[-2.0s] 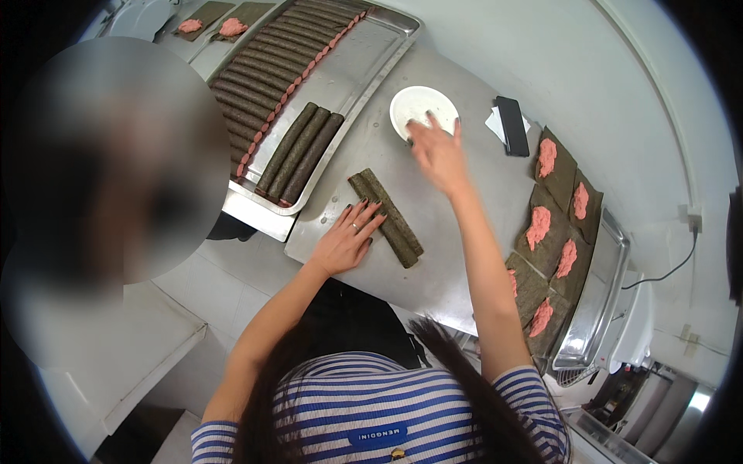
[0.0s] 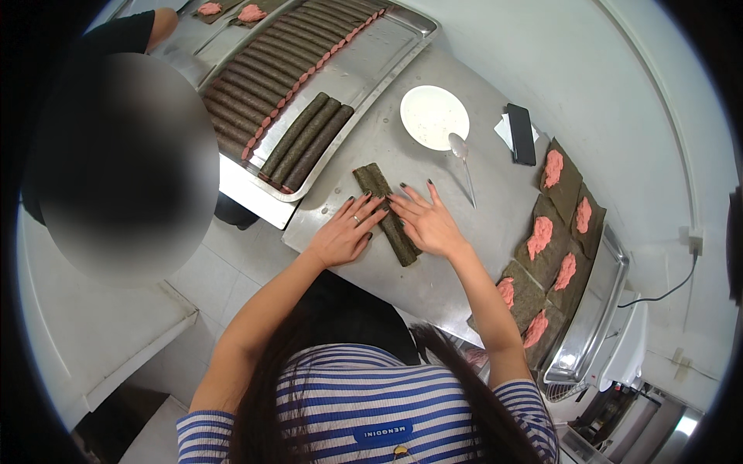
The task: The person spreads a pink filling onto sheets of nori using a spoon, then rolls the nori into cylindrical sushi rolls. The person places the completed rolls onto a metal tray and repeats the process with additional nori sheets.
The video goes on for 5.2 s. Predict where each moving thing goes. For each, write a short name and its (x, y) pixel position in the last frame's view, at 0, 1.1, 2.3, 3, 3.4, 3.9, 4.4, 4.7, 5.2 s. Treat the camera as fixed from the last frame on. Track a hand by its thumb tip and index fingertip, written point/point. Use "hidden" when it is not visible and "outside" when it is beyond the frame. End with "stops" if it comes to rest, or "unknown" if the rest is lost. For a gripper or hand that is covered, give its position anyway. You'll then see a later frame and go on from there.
right hand: (403, 223)/(394, 205) (430, 208)/(429, 183) (418, 249)/(403, 227) (374, 222)/(387, 205) (379, 229)/(385, 221) (402, 261)/(412, 251) (376, 228)/(385, 216) (387, 237)/(395, 227) (394, 240)/(400, 231)

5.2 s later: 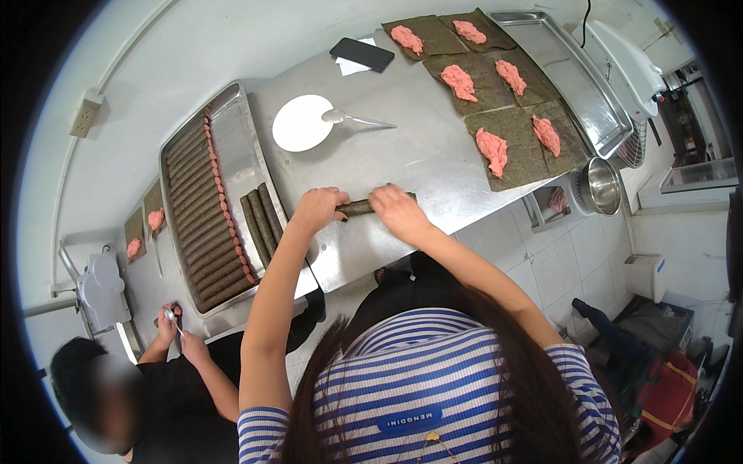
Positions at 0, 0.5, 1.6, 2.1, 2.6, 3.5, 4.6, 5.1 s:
filled nori roll: (366, 206) (364, 205) (365, 208) (363, 208) (364, 207) (383, 200) (384, 197) (375, 203)
metal spoon: (356, 119) (356, 119) (350, 121) (445, 180) (395, 186) (307, 201) (304, 202) (350, 136)
left hand: (343, 218)/(345, 203) (336, 219)/(337, 204) (392, 214)/(392, 199) (402, 211)/(399, 197) (406, 208)/(403, 195) (398, 210)/(384, 193) (397, 206)/(384, 193) (375, 219)/(360, 195)
right hand: (381, 210)/(378, 201) (360, 215)/(356, 202) (364, 129)/(356, 119) (457, 181)/(454, 177) (429, 186)/(432, 184) (308, 172)/(312, 173) (303, 181)/(307, 178) (373, 133)/(359, 132)

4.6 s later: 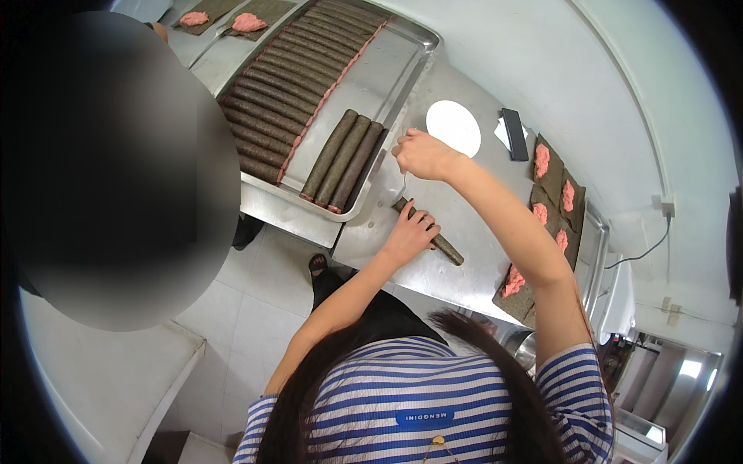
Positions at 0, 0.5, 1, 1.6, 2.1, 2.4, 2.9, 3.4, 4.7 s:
filled nori roll: (430, 232) (427, 231) (416, 227) (407, 231) (401, 243) (397, 261) (397, 272) (395, 270) (562, 326)
metal spoon: (404, 181) (468, 176) (471, 176) (471, 176) (471, 176) (471, 176) (471, 176) (471, 176) hidden
left hand: (430, 247)/(434, 230) (411, 240)/(427, 217) (387, 213)/(399, 204) (382, 224)/(390, 212) (372, 243)/(378, 229) (367, 271)/(366, 255) (361, 282)/(349, 277) (379, 291)/(371, 275) (560, 321)/(561, 314)
right hand: (409, 162)/(412, 164) (472, 188)/(464, 176) (442, 204)/(448, 189) (430, 252)/(431, 246) (409, 252)/(408, 242) (399, 268)/(397, 260) (393, 283)/(387, 277) (394, 276)/(388, 269) (562, 340)/(563, 332)

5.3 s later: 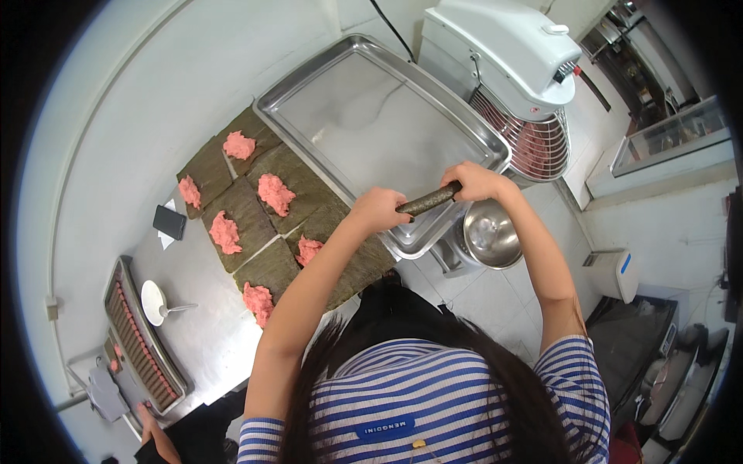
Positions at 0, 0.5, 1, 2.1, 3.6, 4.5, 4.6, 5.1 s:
filled nori roll: (426, 202) (419, 199) (431, 198) (427, 228) (437, 218) (428, 222) (428, 224) (434, 220)
left hand: (407, 222)/(402, 209) (394, 217)/(391, 205) (414, 223)/(405, 212) (402, 251)/(404, 236) (428, 247)/(414, 230) (403, 243)/(405, 230) (398, 244)/(404, 232) (396, 254)/(399, 239)
right hand: (458, 198)/(445, 191) (448, 198)/(434, 190) (451, 186)/(435, 184) (457, 225)/(431, 212) (450, 231)/(429, 218) (450, 221)/(430, 207) (453, 228)/(429, 213) (479, 195)/(460, 181)

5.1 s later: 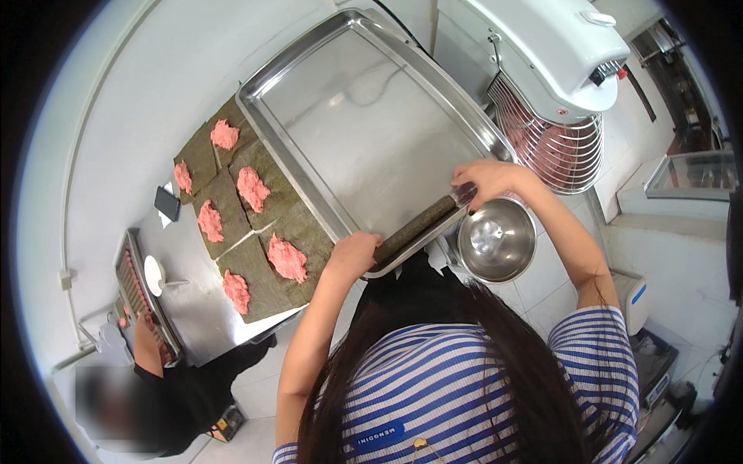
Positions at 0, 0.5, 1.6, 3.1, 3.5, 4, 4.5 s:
filled nori roll: (411, 233) (401, 240) (393, 241) (393, 241) (393, 241) hidden hidden
metal spoon: hidden hidden (174, 280) (174, 280) (174, 280) (172, 278) (190, 335)
nori sheet with pink filling: (252, 281) (252, 281) (266, 269) (269, 273) (229, 302) (205, 319) (205, 320)
left hand: (369, 261)/(376, 244) (392, 259)/(380, 241) (238, 271)/(243, 267) (227, 279)/(253, 264) (203, 313)/(221, 295) (188, 325)/(201, 310) (206, 332)/(191, 318)
right hand: (472, 209)/(455, 188) (432, 243)/(405, 216) (302, 317)/(295, 310) (293, 287)/(280, 265) (226, 274)/(215, 255) (188, 272)/(184, 266) (204, 329)/(202, 325)

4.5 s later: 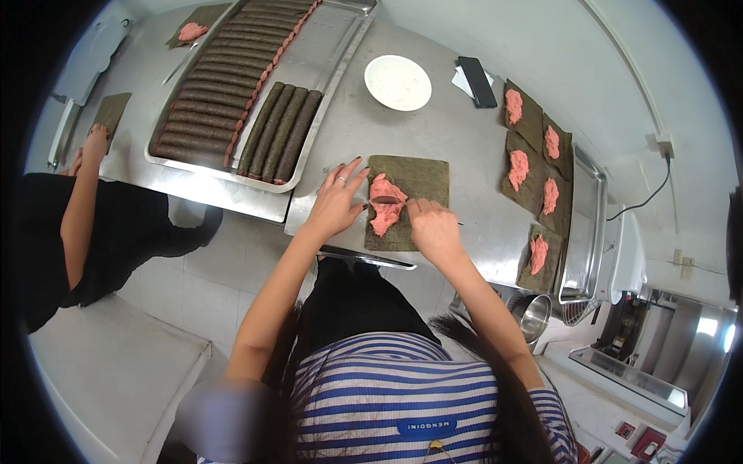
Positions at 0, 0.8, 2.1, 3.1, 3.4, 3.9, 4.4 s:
metal spoon: (406, 205) (407, 183) (403, 175) (410, 203) (409, 220) (408, 202) (405, 228)
left hand: (359, 206)/(365, 171) (363, 211)/(366, 175) (366, 237)/(362, 236) (365, 236)/(360, 232) (363, 235)/(359, 233) (365, 235)/(362, 232) (362, 237)/(357, 223)
right hand: (416, 216)/(416, 209) (419, 190)/(417, 189) (412, 183)/(414, 182) (424, 211)/(422, 207) (418, 227)/(417, 222) (418, 212)/(419, 211) (411, 238)/(411, 237)

